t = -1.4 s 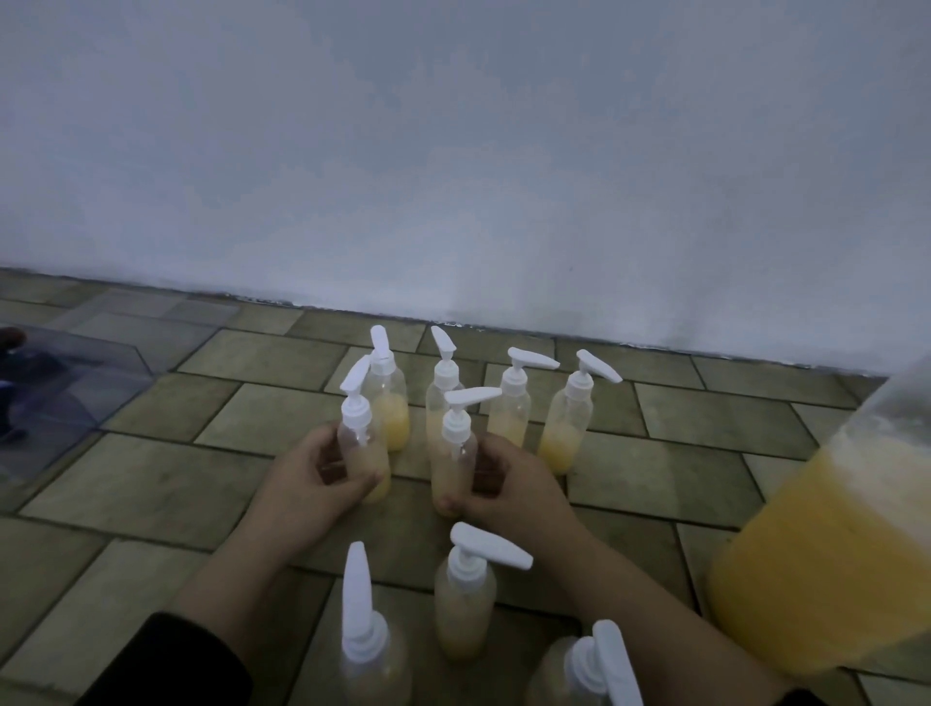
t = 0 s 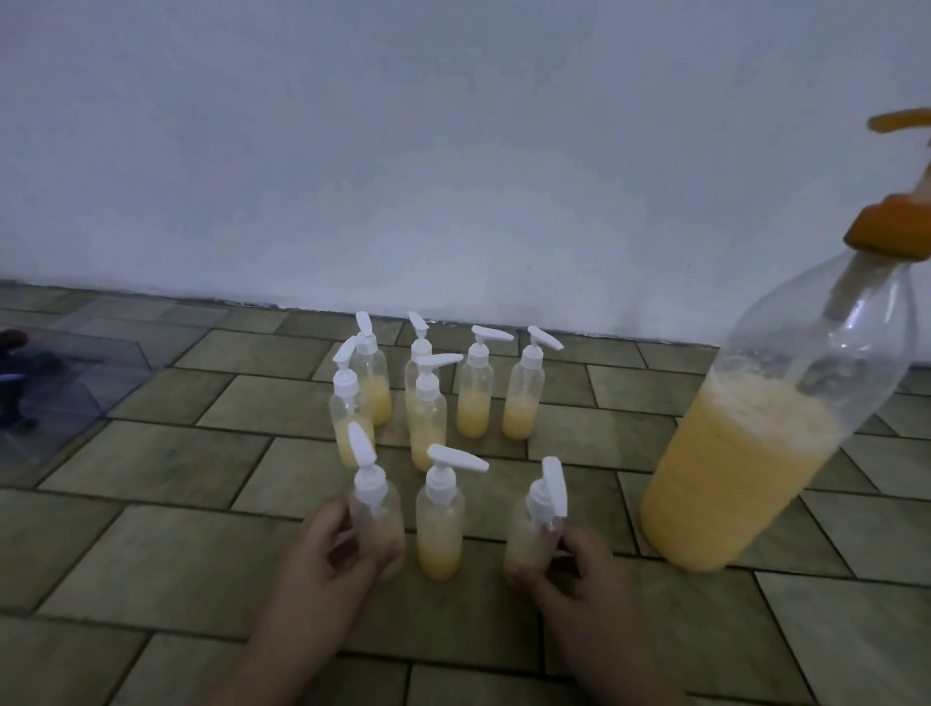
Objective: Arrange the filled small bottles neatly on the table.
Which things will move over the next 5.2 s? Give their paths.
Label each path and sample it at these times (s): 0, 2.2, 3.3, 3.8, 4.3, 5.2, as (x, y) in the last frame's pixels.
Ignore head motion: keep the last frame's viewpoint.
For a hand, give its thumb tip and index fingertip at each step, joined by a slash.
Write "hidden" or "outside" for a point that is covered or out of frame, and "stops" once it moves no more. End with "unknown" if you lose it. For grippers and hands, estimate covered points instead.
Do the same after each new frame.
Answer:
small clear bottle with white pump: (377, 521) (476, 427) (474, 437) (472, 429) (470, 421) (493, 424)
small clear bottle with white pump: (534, 534) (526, 429) stops
small clear bottle with white pump: (439, 523) (439, 523) (439, 523) (439, 523) (439, 523) (428, 477)
left hand: (402, 549)/(391, 495) (485, 443)/(477, 414) (436, 458)/(405, 421) (437, 444)/(419, 406) (434, 453)/(420, 410) (302, 560)/(291, 514)
right hand: (505, 568)/(523, 519) (506, 461)/(521, 419) (523, 517)/(527, 460) unknown

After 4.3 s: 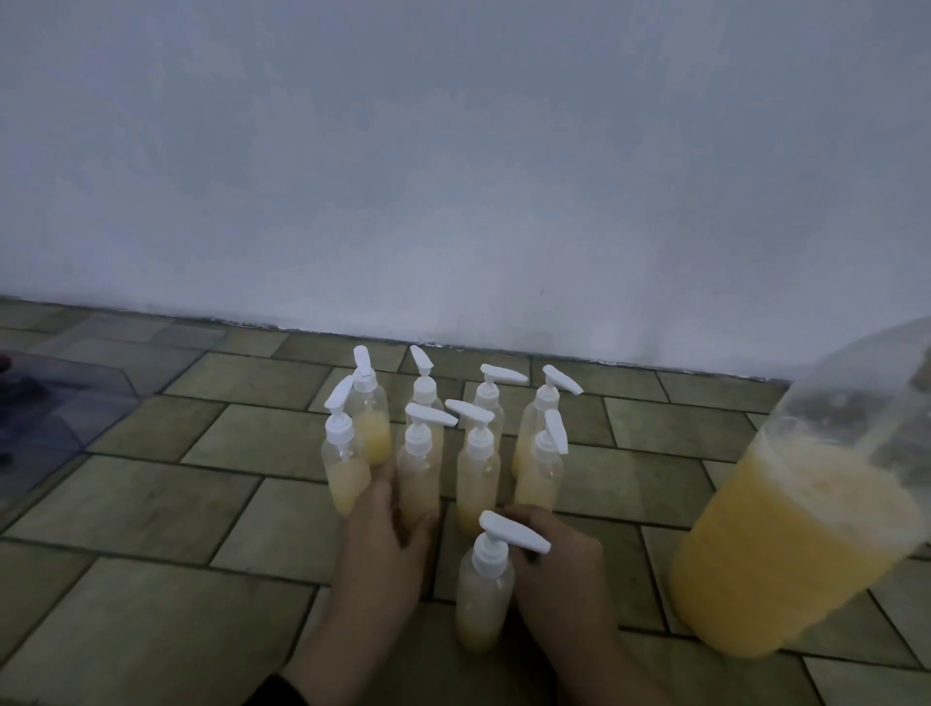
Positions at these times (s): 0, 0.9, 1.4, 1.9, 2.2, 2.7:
small clear bottle with white pump: (477, 477) (506, 507) stops
small clear bottle with white pump: (484, 591) (429, 571) (533, 649) stops
large clear bottle with orange pump: (810, 495) (810, 495) (810, 495) (839, 479) (773, 434) (704, 391)
left hand: (437, 508)/(422, 459) (284, 637)/(270, 589) (375, 484)/(336, 444) outside/(837, 340) (834, 494)/(775, 333) (745, 447)/(688, 312)
right hand: (492, 536)/(488, 501) (417, 569)/(446, 495) (666, 666)/(733, 628) (706, 619)/(790, 549) (666, 573)/(743, 511) (616, 536)/(692, 470)

